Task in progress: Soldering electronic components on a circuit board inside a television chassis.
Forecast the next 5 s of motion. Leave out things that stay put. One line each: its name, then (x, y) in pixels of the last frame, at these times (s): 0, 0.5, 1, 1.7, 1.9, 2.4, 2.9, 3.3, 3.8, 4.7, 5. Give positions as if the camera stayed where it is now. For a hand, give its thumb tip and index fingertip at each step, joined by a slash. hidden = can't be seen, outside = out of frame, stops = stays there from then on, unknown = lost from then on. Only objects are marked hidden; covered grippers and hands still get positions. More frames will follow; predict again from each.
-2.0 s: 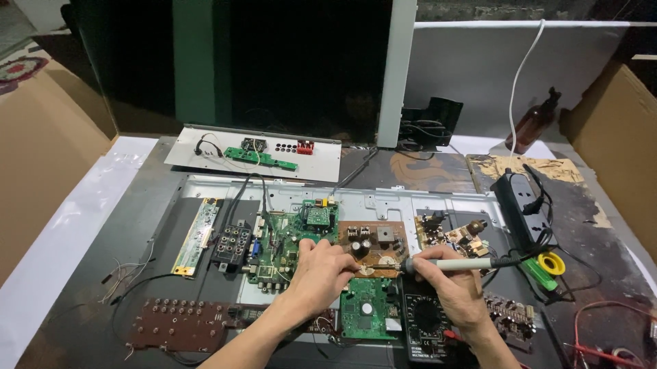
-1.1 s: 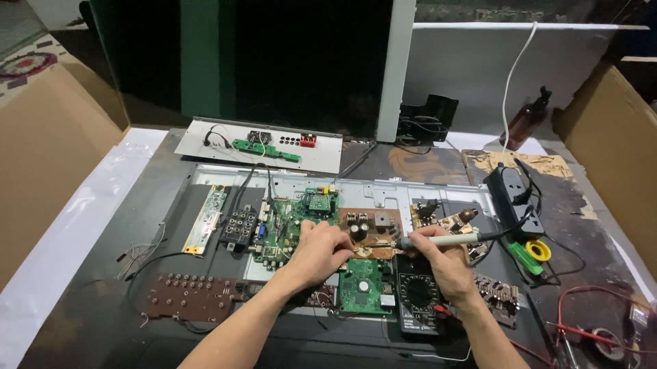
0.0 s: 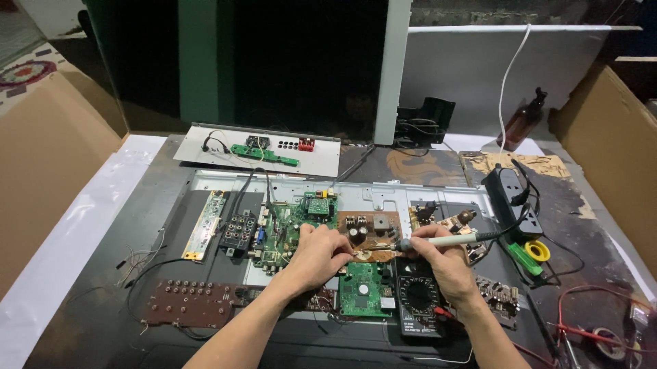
right hand: (413, 241)/(412, 240) (417, 240)/(415, 240) (420, 233)/(419, 239) (419, 236)/(418, 238) (419, 237)/(419, 239) (419, 236)/(417, 238) (432, 230)/(424, 232) (431, 230)/(423, 235) (418, 242)/(413, 236) (422, 237)/(417, 237) (424, 236)/(419, 237)

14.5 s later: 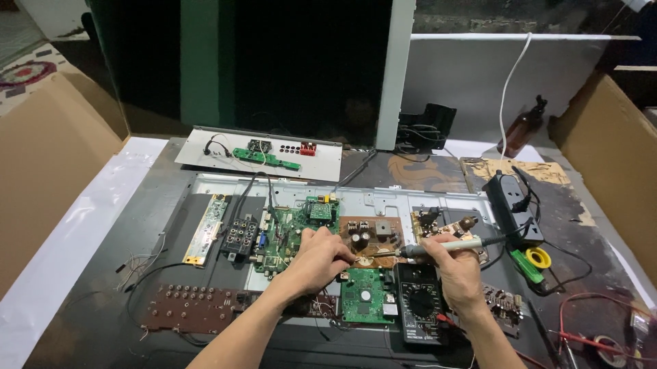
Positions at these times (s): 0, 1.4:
soldering iron with white and grey handle: (429, 249) (535, 269)
right hand: (427, 243)/(421, 247) (543, 262)/(530, 279)

